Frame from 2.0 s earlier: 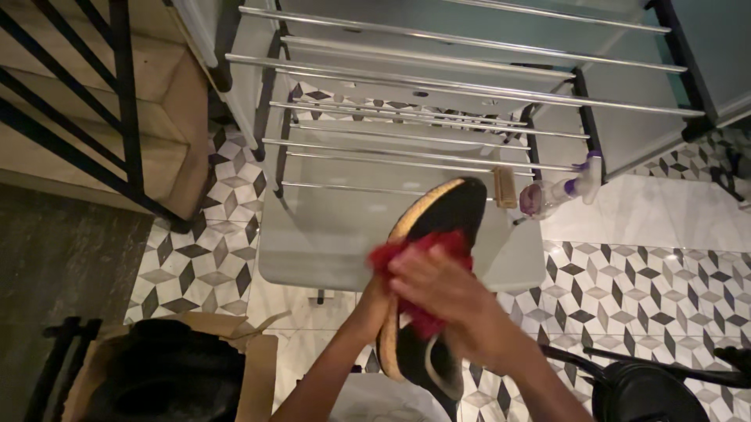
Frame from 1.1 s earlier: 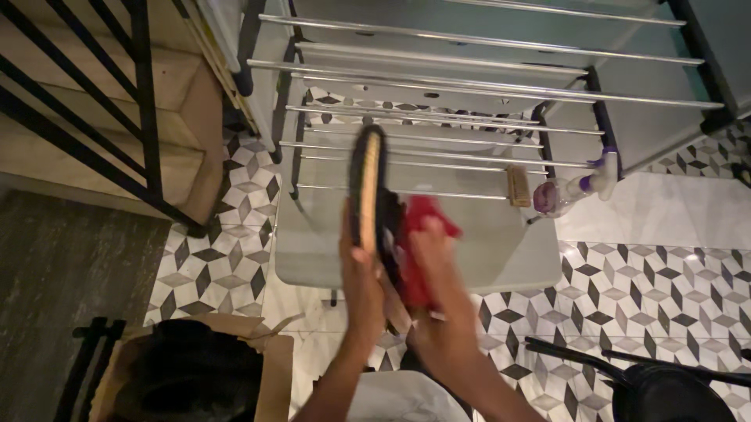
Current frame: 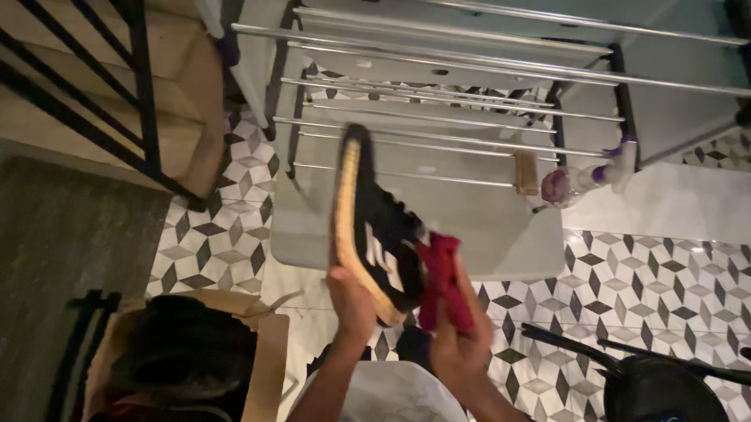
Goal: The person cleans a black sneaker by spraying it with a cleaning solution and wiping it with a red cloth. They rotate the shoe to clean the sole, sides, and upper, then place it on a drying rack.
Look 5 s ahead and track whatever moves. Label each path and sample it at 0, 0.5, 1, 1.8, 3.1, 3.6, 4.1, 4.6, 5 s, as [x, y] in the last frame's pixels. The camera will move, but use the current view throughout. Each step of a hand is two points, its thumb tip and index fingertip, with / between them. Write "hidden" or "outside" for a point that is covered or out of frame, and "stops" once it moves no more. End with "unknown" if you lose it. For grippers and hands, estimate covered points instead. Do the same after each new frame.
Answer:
black sneaker with white stripes: [373, 234] [335, 233] [372, 233] [375, 238] [362, 226] [380, 213] [361, 218] [358, 227] [384, 234]
red cloth: [444, 281] [426, 308] [386, 287] [405, 310] [450, 308] [445, 301] [418, 313] [395, 334] [404, 322]
left hand: [331, 269]/[352, 230] [277, 271]/[305, 237] [333, 273]/[372, 250] [327, 262]/[361, 237] [301, 240]/[351, 204] [333, 257]/[359, 254] [350, 239]/[367, 233] [328, 250]/[355, 236] [361, 259]/[389, 256]
right hand: [440, 301]/[453, 258] [427, 339]/[413, 304] [382, 323]/[377, 272] [412, 354]/[394, 309] [386, 336]/[430, 263] [427, 309]/[427, 289] [407, 344]/[401, 298] [383, 364]/[383, 305] [387, 363]/[396, 301]

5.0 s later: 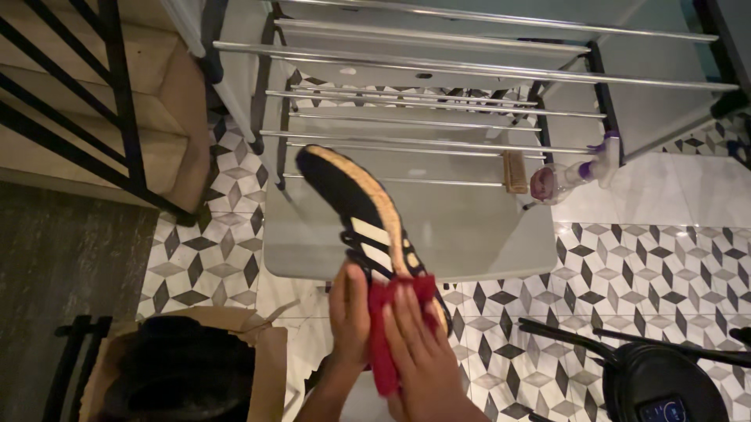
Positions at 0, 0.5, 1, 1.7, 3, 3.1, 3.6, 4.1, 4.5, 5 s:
black sneaker with white stripes: [373, 240] [406, 310] [394, 280] [368, 270] [387, 282] [383, 267] [365, 247] [400, 264] [377, 259] [373, 278]
red cloth: [399, 326] [437, 265] [438, 279] [386, 282] [465, 313] [404, 313] [397, 319] [492, 272] [480, 225] [451, 236]
left hand: [352, 266]/[379, 262] [387, 282]/[412, 280] [385, 282]/[398, 287] [358, 281]/[372, 267] [362, 265]/[374, 272] [366, 263]/[376, 283] [359, 245]/[369, 267] [423, 288]/[408, 279] [386, 288]/[380, 278] [352, 301]/[362, 291]
right hand: [385, 369]/[389, 306] [451, 297]/[426, 262] [450, 308]/[442, 256] [397, 319]/[387, 262] [466, 350]/[458, 297] [422, 354]/[417, 295] [400, 353]/[397, 295] [492, 295]/[495, 273] [486, 244]/[475, 212] [465, 264]/[441, 228]

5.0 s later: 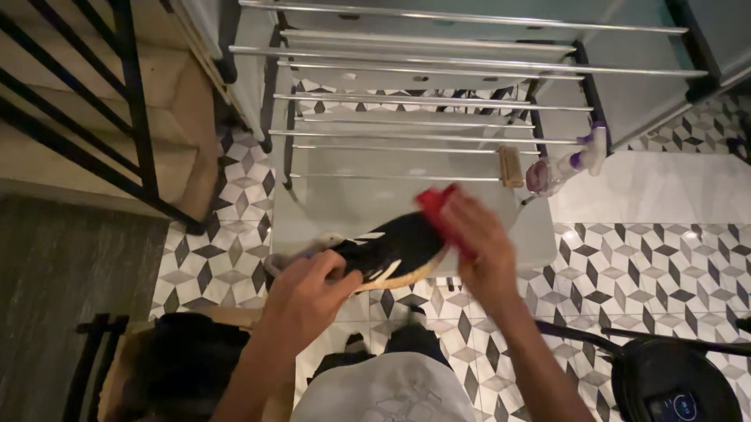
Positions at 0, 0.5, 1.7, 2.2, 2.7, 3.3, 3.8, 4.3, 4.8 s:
black sneaker with white stripes: [370, 258] [398, 268] [484, 307] [502, 310] [479, 291] [463, 291] [438, 263] [429, 257] [421, 255]
red cloth: [446, 218] [477, 238] [517, 269] [578, 293] [579, 310] [558, 286] [454, 291] [451, 295] [460, 275]
left hand: [350, 281]/[359, 271] [377, 282]/[374, 271] [487, 338]/[498, 330] [521, 365]/[521, 352] [468, 293]/[452, 284] [444, 300]/[455, 295] [405, 264]/[407, 265] [407, 256]/[417, 264] [418, 262]/[422, 267]
right hand: [460, 246]/[436, 209] [455, 279]/[452, 247] [535, 267]/[512, 263] [553, 308]/[541, 266] [561, 312]/[570, 283] [539, 289]/[542, 256] [446, 310]/[443, 280] [446, 312]/[437, 282] [457, 290]/[446, 257]

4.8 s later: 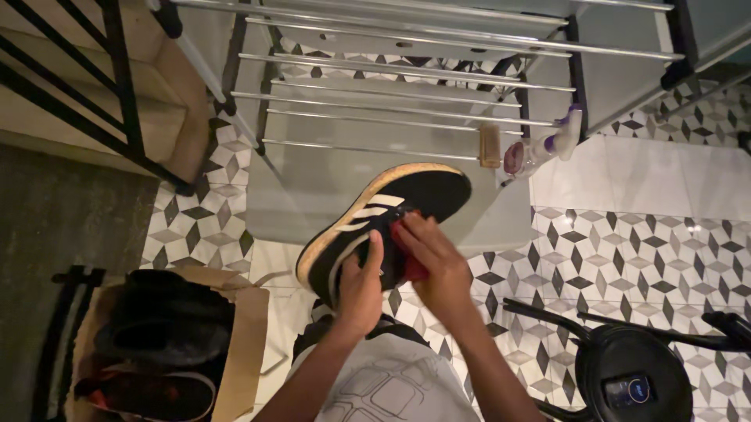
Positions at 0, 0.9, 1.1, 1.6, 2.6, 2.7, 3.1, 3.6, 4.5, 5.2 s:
black sneaker with white stripes: [378, 229] [338, 219] [378, 235] [368, 217] [371, 219] [370, 219] [380, 229] [377, 233] [347, 220] [328, 210]
red cloth: [410, 249] [508, 214] [419, 223] [391, 244] [392, 236] [375, 268] [375, 278] [385, 260] [352, 271] [341, 205]
left hand: [371, 234]/[381, 241] [318, 225]/[331, 232] [361, 231]/[358, 239] [365, 234]/[370, 221] [329, 260]/[373, 228] [332, 258]/[380, 229] [336, 264]/[388, 248] [335, 271]/[387, 245] [306, 268]/[357, 238] [291, 249]/[347, 215]
right hand: [408, 264]/[395, 230] [500, 234]/[506, 192] [408, 242]/[395, 214] [390, 276]/[380, 230] [399, 272]/[383, 219] [379, 285]/[362, 245] [376, 306]/[363, 278] [392, 281]/[374, 255] [360, 311]/[344, 265] [317, 231]/[336, 184]

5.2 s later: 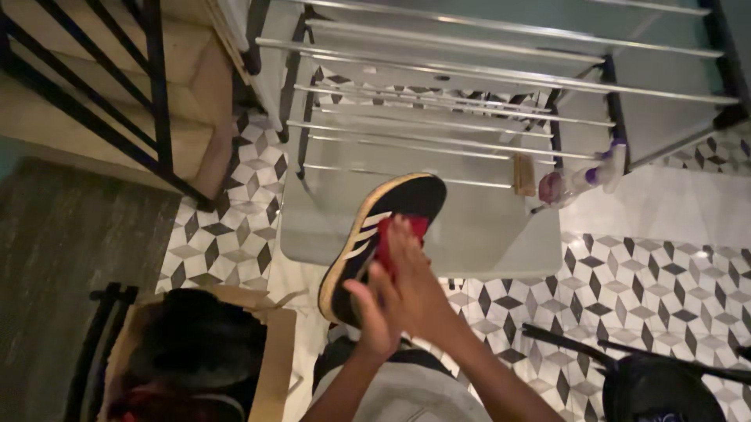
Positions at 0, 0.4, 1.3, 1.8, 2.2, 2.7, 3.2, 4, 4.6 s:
black sneaker with white stripes: [378, 244] [364, 233] [362, 245] [375, 253] [372, 259] [369, 262] [374, 267] [356, 263] [363, 259]
red cloth: [399, 241] [387, 236] [451, 265] [453, 209] [434, 214] [450, 214] [446, 220] [429, 247] [453, 258]
left hand: [343, 283]/[395, 248] [327, 257]/[378, 235] [323, 258]/[363, 246] [323, 270]/[374, 265] [331, 275]/[380, 268] [336, 282]/[369, 268] [349, 292]/[373, 279] [365, 263]/[363, 296] [374, 296]/[359, 316]
right hand: [375, 267]/[394, 220] [371, 258]/[394, 221] [481, 252]/[460, 247] [453, 197]/[447, 218] [439, 205]/[435, 197] [452, 197]/[454, 191] [451, 206]/[448, 209] [430, 235]/[426, 230] [450, 242]/[432, 239]

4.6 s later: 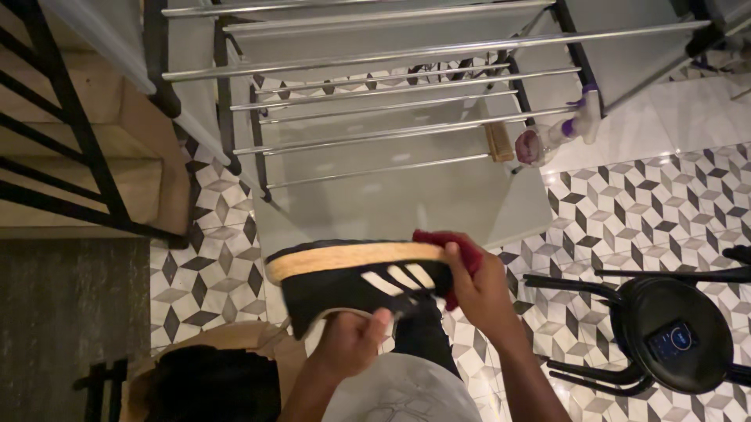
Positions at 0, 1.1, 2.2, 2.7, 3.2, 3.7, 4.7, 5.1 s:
black sneaker with white stripes: [361, 279] [388, 244] [348, 247] [368, 252] [338, 268] [332, 293] [331, 287] [328, 287]
red cloth: [455, 260] [459, 255] [421, 285] [349, 289] [446, 274] [382, 291] [390, 257] [377, 286]
left hand: [382, 315]/[372, 338] [359, 250]/[378, 270] [325, 281]/[342, 267] [326, 302]/[356, 262] [324, 283]/[336, 263] [338, 282]/[363, 279] [355, 277]/[367, 286] [333, 259]/[354, 272]
right hand: [449, 246]/[428, 243] [453, 252]/[450, 232] [401, 300]/[389, 264] [356, 317]/[335, 275] [438, 279]/[444, 244] [371, 305]/[367, 265] [385, 250]/[378, 227] [371, 293]/[363, 257]

